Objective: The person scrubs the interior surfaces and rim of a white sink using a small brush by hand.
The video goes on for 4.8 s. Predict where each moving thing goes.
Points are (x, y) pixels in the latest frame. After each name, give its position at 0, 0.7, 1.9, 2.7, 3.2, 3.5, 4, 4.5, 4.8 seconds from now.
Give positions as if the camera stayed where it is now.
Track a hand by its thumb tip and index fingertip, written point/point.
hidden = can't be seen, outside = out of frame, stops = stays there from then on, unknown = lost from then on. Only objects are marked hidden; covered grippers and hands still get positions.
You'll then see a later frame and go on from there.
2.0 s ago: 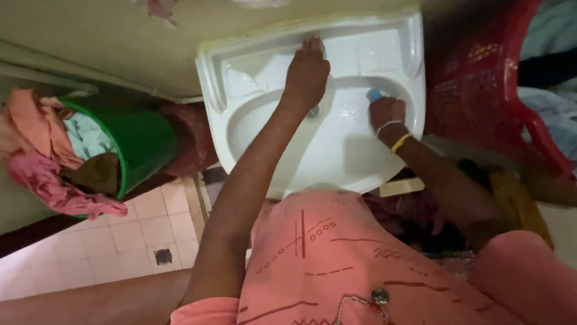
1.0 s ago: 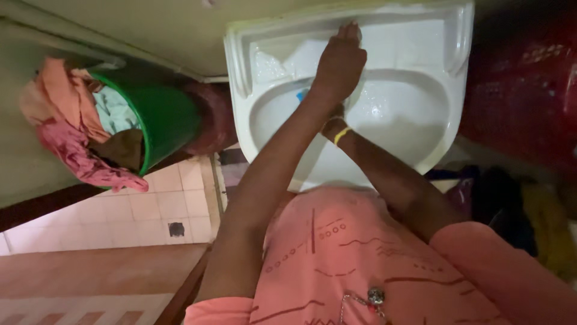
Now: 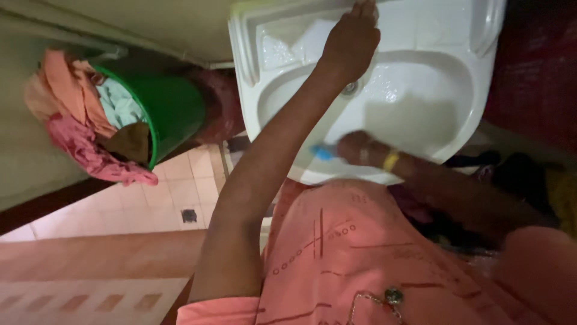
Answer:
small blue scrub brush: (328, 152) (392, 141) (390, 105) (346, 75) (337, 75) (321, 78) (309, 84) (303, 87) (295, 88)
left hand: (359, 45)/(362, 41) (361, 52)/(365, 44) (336, 126)/(331, 126) (345, 83)/(355, 87) (342, 79)/(348, 83) (326, 87)/(330, 89) (318, 89)/(321, 93) (308, 89)/(309, 93) (298, 89)/(298, 95)
right hand: (343, 151)/(330, 144) (388, 129)/(388, 127) (392, 118)/(392, 120) (353, 81)/(346, 83) (347, 83)/(344, 100) (366, 77)/(369, 40) (378, 61)/(368, 14) (373, 72)/(371, 14) (372, 69)/(369, 10)

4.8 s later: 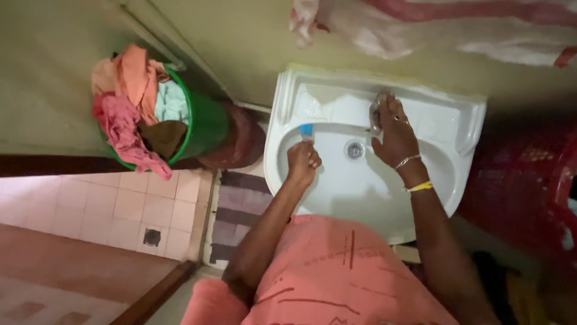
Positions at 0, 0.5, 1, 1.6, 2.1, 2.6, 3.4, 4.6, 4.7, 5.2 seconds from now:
small blue scrub brush: (307, 135) (327, 131) (355, 135) (320, 134) (297, 135) (355, 133) (270, 124) (355, 138) (352, 136) (360, 143)
left hand: (309, 138)/(308, 142) (329, 136)/(325, 138) (355, 142)/(353, 145) (318, 141)/(318, 143) (296, 143)/(299, 147) (355, 139)/(349, 142) (278, 136)/(279, 136) (348, 142)/(344, 145) (351, 142)/(348, 146) (359, 147)/(359, 157)
right hand: (376, 137)/(384, 94) (376, 134)/(386, 92) (386, 133)/(381, 96) (387, 133)/(383, 94) (387, 135)/(383, 96) (384, 131)/(382, 96) (387, 132)/(384, 95) (390, 138)/(384, 100) (397, 146)/(396, 116) (366, 151)/(357, 152)

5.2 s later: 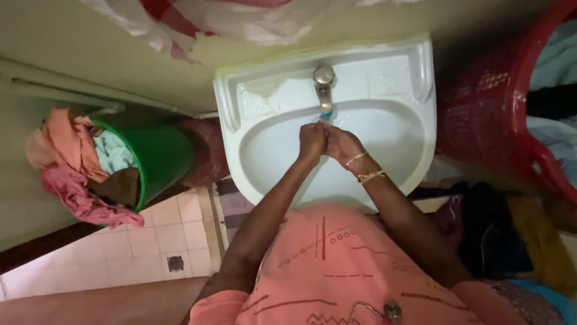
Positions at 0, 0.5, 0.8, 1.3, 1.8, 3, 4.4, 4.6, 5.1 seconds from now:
small blue scrub brush: (324, 120) (331, 116) (337, 110) (346, 112) (332, 115) (379, 113) (352, 89) (378, 63) (350, 69)
left hand: (324, 124)/(328, 134) (318, 119)/(312, 106) (311, 108)/(322, 75) (314, 109)/(320, 78) (312, 104)/(318, 76) (316, 104)/(321, 76) stops
right hand: (331, 126)/(324, 130) (334, 122)/(331, 122) (339, 117)/(343, 120) (345, 118)/(350, 120) (334, 119)/(338, 121) (384, 121)/(383, 122) (373, 96)/(370, 91) (388, 83)/(384, 68) (366, 75)/(365, 69)

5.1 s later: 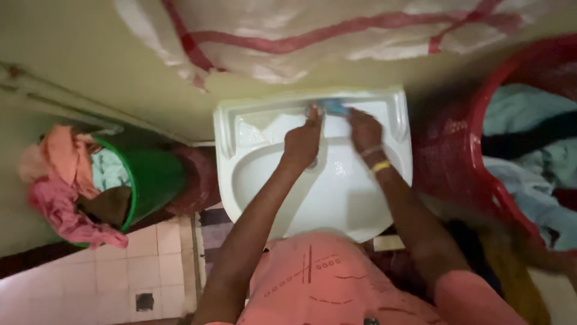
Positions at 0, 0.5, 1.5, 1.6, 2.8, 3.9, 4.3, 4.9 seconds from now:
small blue scrub brush: (341, 110) (364, 106) (397, 124) (397, 114) (388, 143) (385, 139) (396, 142) (401, 99)
right hand: (355, 116)/(354, 111) (373, 119)/(374, 122) (404, 131)/(406, 134) (404, 130)/(405, 134) (385, 153)/(382, 158) (373, 139)/(369, 145) (385, 141)/(380, 147) (389, 103)/(384, 111)

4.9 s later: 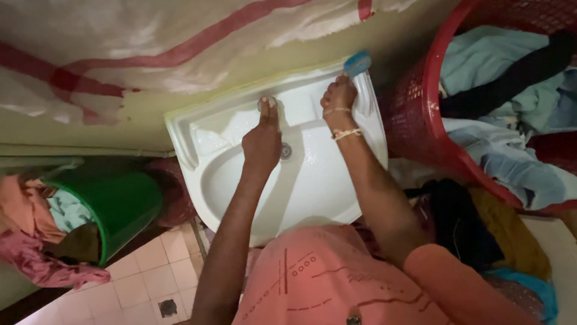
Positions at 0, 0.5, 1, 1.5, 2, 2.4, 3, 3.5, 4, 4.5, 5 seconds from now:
small blue scrub brush: (353, 70) (343, 98) (334, 96) (334, 85) (325, 89) (295, 99) (314, 92) (323, 88) (308, 94) (307, 93) (330, 79)
right hand: (343, 77)/(339, 86) (337, 104)/(335, 112) (332, 99)/(332, 109) (323, 89)/(324, 100) (315, 95)/(314, 107) (300, 103)/(305, 111) (307, 98)/(304, 106) (319, 98)/(312, 97) (306, 98)/(307, 104) (307, 100)/(308, 107) (317, 94)/(317, 101)

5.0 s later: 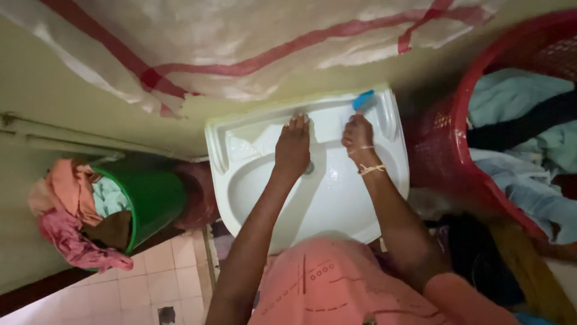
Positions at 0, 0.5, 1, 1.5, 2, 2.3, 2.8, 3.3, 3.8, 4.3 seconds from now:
small blue scrub brush: (362, 106) (350, 107) (358, 105) (336, 115) (364, 107) (363, 110) (316, 129) (322, 134) (362, 139) (355, 154)
right hand: (348, 118)/(348, 125) (333, 121)/(335, 126) (352, 112)/(346, 122) (333, 119)/(334, 122) (360, 113)/(364, 119) (361, 112)/(360, 118) (323, 130)/(325, 137) (325, 144)/(328, 153) (365, 144)/(364, 150) (355, 154)/(357, 164)

